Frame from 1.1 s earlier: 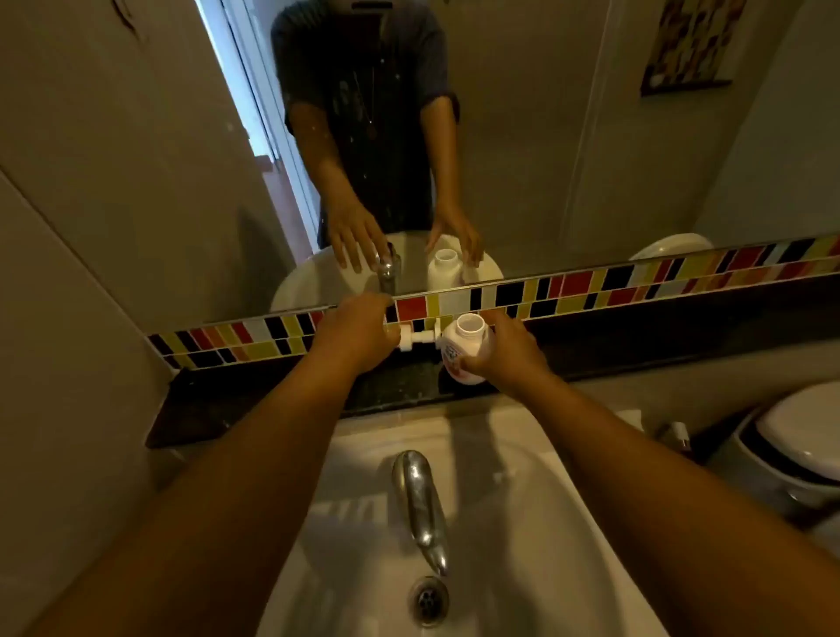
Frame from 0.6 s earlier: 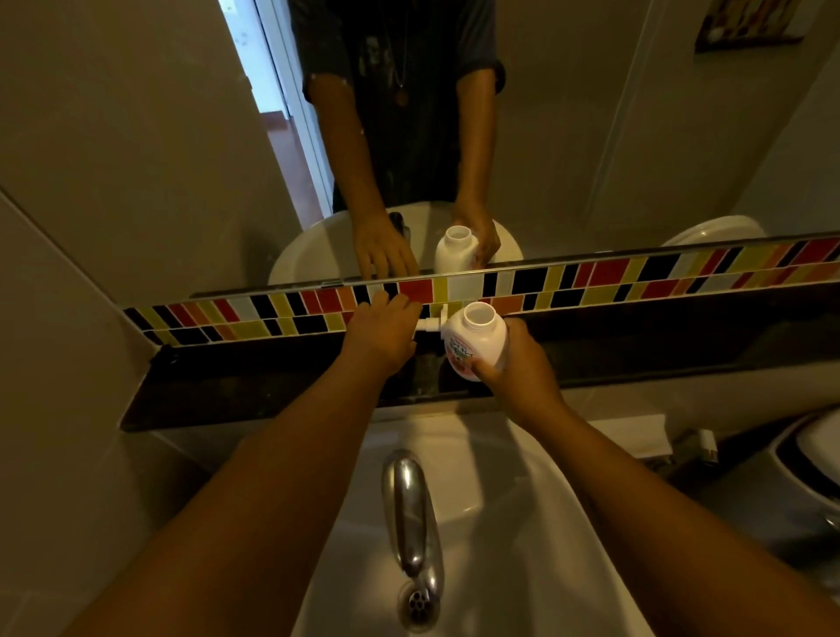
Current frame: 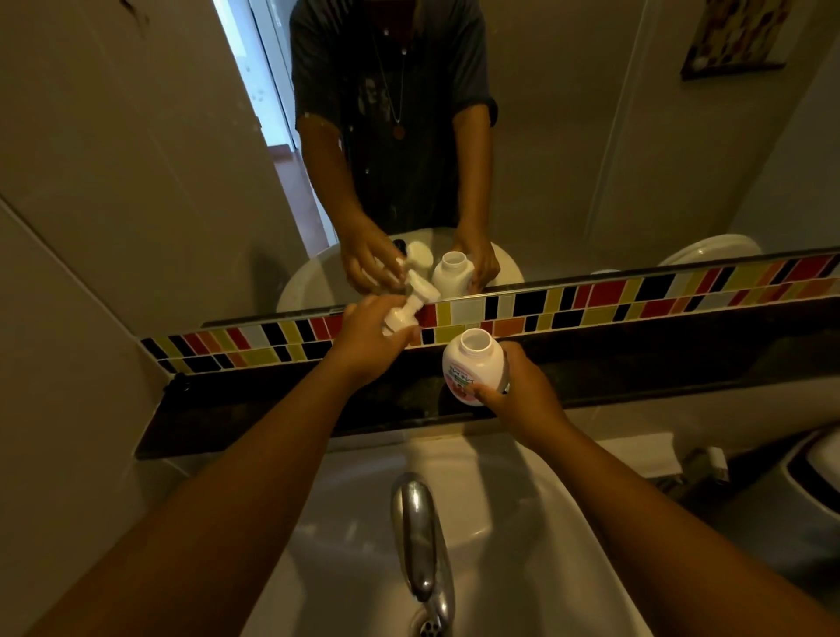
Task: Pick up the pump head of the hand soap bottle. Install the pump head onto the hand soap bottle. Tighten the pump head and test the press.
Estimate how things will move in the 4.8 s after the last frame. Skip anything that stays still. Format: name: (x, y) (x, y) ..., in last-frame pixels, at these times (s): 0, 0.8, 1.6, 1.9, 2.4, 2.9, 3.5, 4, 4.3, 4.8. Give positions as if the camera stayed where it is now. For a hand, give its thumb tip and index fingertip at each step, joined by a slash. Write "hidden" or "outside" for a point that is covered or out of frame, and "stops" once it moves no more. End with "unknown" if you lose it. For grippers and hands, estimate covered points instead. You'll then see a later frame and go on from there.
white soap pump head: (408, 309) (460, 306) (465, 329) (465, 329) (461, 329) (460, 330) (459, 330) (455, 331) (447, 332) (439, 330)
white hand soap bottle with pink label: (472, 369) (464, 373) (462, 375) (465, 376) (461, 374) (459, 374) (462, 375) (457, 376) (450, 376) (443, 375)
left hand: (420, 325)/(411, 300) (469, 330)/(457, 296) (443, 344)/(444, 321) (480, 350)/(466, 317) (458, 350)/(453, 321) (444, 348)/(442, 329) (473, 355)/(460, 312) (467, 361)/(458, 313) (461, 364)/(448, 311) (443, 389)/(433, 342)
right hand: (466, 388)/(486, 348) (456, 388)/(477, 347) (456, 390)/(476, 348) (455, 388)/(475, 348) (454, 388)/(475, 349) (452, 387)/(473, 347) (454, 386)/(471, 346) (452, 390)/(463, 345) (455, 390)/(459, 342) (443, 341)/(430, 297)

